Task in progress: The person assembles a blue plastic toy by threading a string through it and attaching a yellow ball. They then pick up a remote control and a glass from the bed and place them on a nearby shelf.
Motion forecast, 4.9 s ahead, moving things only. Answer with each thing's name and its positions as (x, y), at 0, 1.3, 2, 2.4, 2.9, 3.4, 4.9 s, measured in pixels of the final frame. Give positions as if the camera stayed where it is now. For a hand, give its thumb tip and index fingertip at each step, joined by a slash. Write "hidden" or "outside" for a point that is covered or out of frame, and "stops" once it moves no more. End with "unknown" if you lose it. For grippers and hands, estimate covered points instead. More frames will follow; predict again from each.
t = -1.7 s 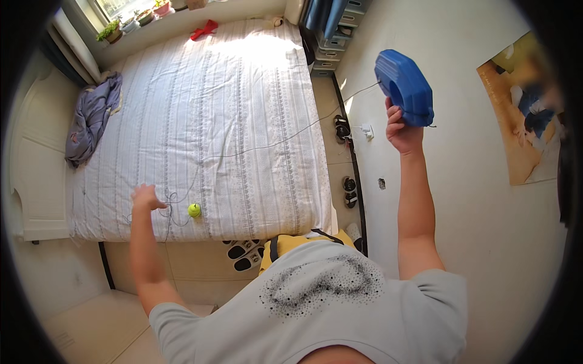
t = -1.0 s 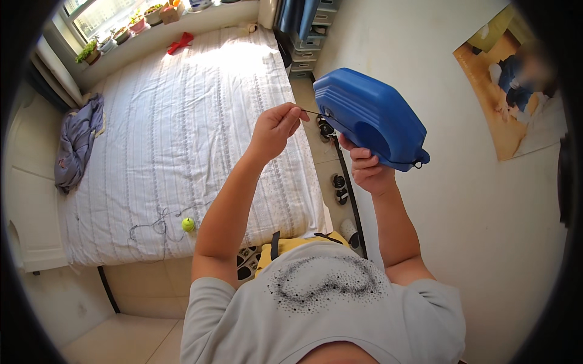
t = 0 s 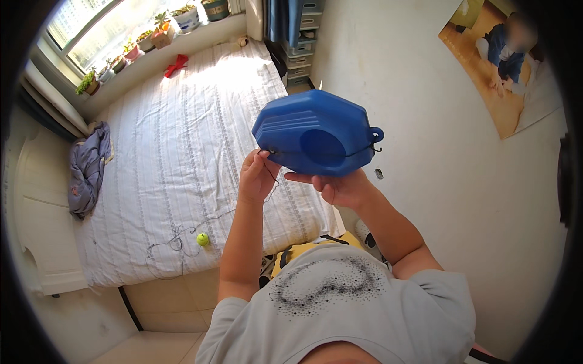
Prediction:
blue plastic tennis trainer base: (315, 133) (298, 137) (302, 175) (308, 198) (296, 163) (295, 158) (286, 133)
black elastic string: (272, 175) (290, 196) (244, 212) (269, 144) (298, 166) (311, 203) (309, 183)
left hand: (258, 155)/(266, 153) (286, 182)/(295, 181) (279, 189)/(281, 192) (258, 132)/(254, 143) (291, 177)/(291, 180) (296, 218)/(299, 223) (324, 179)/(321, 164)
right hand: (332, 144)/(299, 156) (322, 109)/(330, 97) (298, 134)/(288, 119) (293, 172)/(284, 150) (298, 134)/(302, 113) (302, 122)/(301, 102) (306, 107)/(320, 89)

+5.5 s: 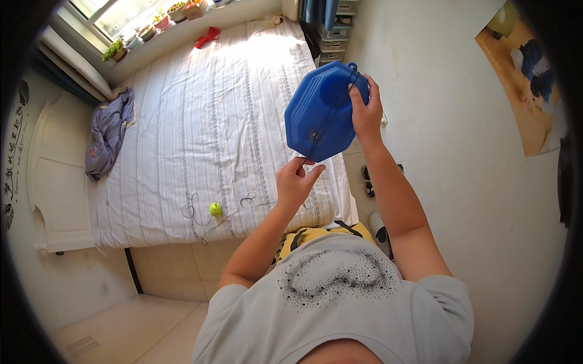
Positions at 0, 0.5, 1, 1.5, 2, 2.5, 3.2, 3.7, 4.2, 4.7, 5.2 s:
blue plastic tennis trainer base: (324, 112) (327, 114) (328, 118) (323, 185) (325, 132) (334, 120) (326, 134) (319, 182) (318, 168) (284, 134) (319, 102)
black elastic string: (304, 161) (305, 157) (312, 175) (298, 133) (322, 185) (315, 180) (329, 184) (296, 133) (303, 147) (290, 172) (303, 190)
left hand: (320, 168)/(311, 163) (305, 159)/(301, 158) (307, 181)/(310, 184) (293, 123)/(286, 131) (320, 194)/(322, 199) (310, 197)/(319, 205) (312, 187)/(316, 197) (295, 119)/(287, 130) (294, 141)/(293, 141) (289, 184)/(292, 180) (289, 224)/(291, 216)
right hand: (352, 85)/(363, 76) (356, 86)/(363, 80) (357, 89)/(361, 83) (314, 161)/(309, 135) (338, 103)/(348, 85) (355, 89)/(364, 79) (341, 99)/(342, 86) (313, 155)/(305, 131) (311, 142)/(300, 121) (298, 107)/(292, 92) (347, 71)/(342, 60)

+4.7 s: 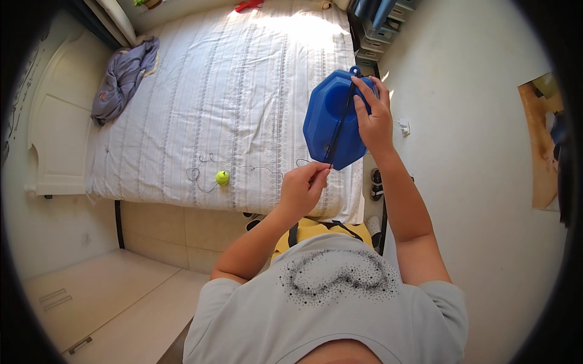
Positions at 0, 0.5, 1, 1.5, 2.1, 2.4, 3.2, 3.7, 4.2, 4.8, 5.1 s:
blue plastic tennis trainer base: (335, 119) (371, 98) (430, 115) (420, 122) (426, 127) (439, 135) (426, 129) (407, 113) (426, 123) (387, 121) (394, 138)
black elastic string: (329, 159) (330, 180) (256, 164) (241, 148) (345, 155) (356, 185) (324, 171) (281, 171) (278, 213) (211, 168) (243, 146)
left hand: (325, 171)/(329, 168) (307, 211)/(310, 203) (136, 232)/(138, 229) (83, 183)/(87, 186) (330, 178)/(332, 142) (326, 206)/(330, 196) (277, 188)/(280, 191) (219, 199)/(223, 213) (193, 258)/(192, 271) (104, 189)/(104, 206) (153, 162)/(146, 156)
right hand: (357, 96)/(355, 79) (408, 77)/(404, 65) (456, 112)/(453, 103) (446, 121)/(444, 115) (468, 131)/(469, 118) (476, 143)/(478, 131) (459, 129)/(460, 120) (440, 109)/(439, 99) (451, 124)/(449, 118) (414, 117)/(412, 111) (424, 130)/(425, 121)

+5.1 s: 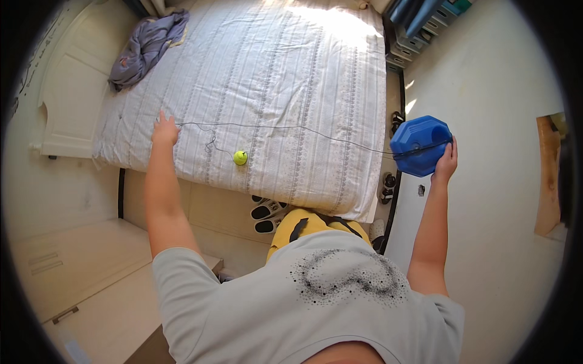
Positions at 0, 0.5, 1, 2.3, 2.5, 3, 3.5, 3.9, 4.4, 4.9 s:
blue plastic tennis trainer base: (421, 146) (410, 131) (386, 132) (376, 124) (368, 141) (359, 176) (361, 164) (372, 144) (396, 121) (419, 138)
black elastic string: (273, 126) (368, 159) (354, 172) (349, 172) (364, 162) (348, 138) (351, 143) (367, 153) (350, 163) (277, 111)
left hand: (177, 127)/(170, 120) (361, 165)/(364, 171) (341, 169)/(334, 181) (342, 179)/(339, 187) (335, 168)/(338, 171) (344, 113)/(333, 120) (348, 120)/(341, 126) (346, 150)/(345, 158) (341, 179)/(349, 179) (187, 127)/(187, 128)
right hand: (450, 144)/(452, 135) (449, 130)/(455, 116) (418, 118)/(430, 103) (408, 104)/(418, 91) (392, 114)/(396, 94) (361, 153)/(360, 127) (359, 144)/(355, 118) (380, 129)/(381, 105) (429, 107)/(431, 90) (453, 132)/(456, 120)

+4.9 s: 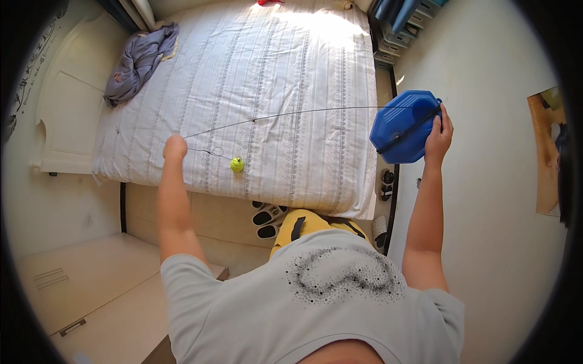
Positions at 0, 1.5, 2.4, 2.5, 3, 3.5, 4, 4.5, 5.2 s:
blue plastic tennis trainer base: (405, 126) (390, 110) (318, 141) (309, 149) (258, 211) (218, 311) (213, 266) (210, 240) (217, 240)
yellow tennis ball: (237, 165) (222, 198) (264, 291) (272, 290) (274, 289) (269, 302) stops
black elastic string: (264, 117) (200, 150) (221, 254) (231, 257) (248, 262) (249, 315) (237, 306) (235, 309) (230, 315)
left hand: (179, 142)/(179, 143) (67, 208)/(74, 202) (179, 315)/(187, 313) (195, 318)/(201, 315) (253, 322)/(255, 321) (256, 316)/(238, 305) (249, 328)/(257, 325) (250, 343)/(253, 340) (245, 345)/(245, 343)
right hand: (439, 116)/(441, 103) (417, 95)/(418, 84) (342, 101)/(331, 84) (335, 108)/(322, 91) (269, 178)/(249, 155) (202, 304)/(180, 298) (190, 248)/(171, 239) (187, 218)/(168, 205) (198, 217)/(180, 205)

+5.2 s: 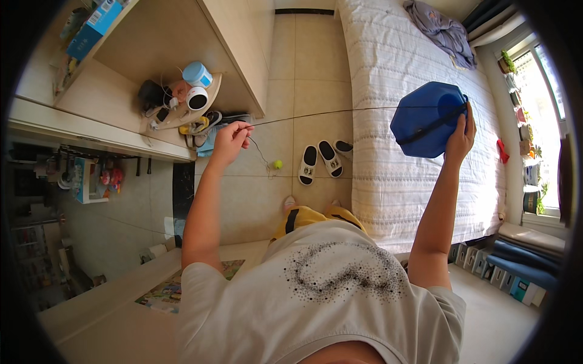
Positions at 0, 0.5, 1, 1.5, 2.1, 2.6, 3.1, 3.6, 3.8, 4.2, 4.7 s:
blue plastic tennis trainer base: (428, 119) (429, 127) (427, 130) (418, 126) (410, 125) (408, 126) (409, 126) (407, 129) (394, 126) (383, 120) (366, 124)
yellow tennis ball: (278, 165) (278, 165) (278, 165) (277, 160) (257, 160) (261, 168) stops
black elastic string: (305, 115) (298, 129) (290, 132) (281, 111) (280, 120) (274, 109) (280, 122) (291, 150) (299, 160) (338, 133) (341, 172)
left hand: (248, 131)/(251, 131) (237, 143)/(232, 143) (208, 153)/(209, 152) (182, 120)/(189, 115) (173, 117)/(183, 111) (173, 119)/(179, 107) (181, 125)/(190, 116) (212, 179)/(217, 176) (234, 179)/(234, 162) (334, 145)/(333, 140) (331, 175)/(334, 181)
right hand: (464, 114)/(468, 103) (465, 121)/(469, 109) (462, 123)/(465, 111) (452, 119)/(455, 108) (442, 116)/(446, 105) (442, 116)/(445, 105) (443, 117)/(446, 105) (441, 119)/(444, 107) (427, 115)/(431, 100) (412, 109)/(416, 91) (399, 102)/(407, 84)

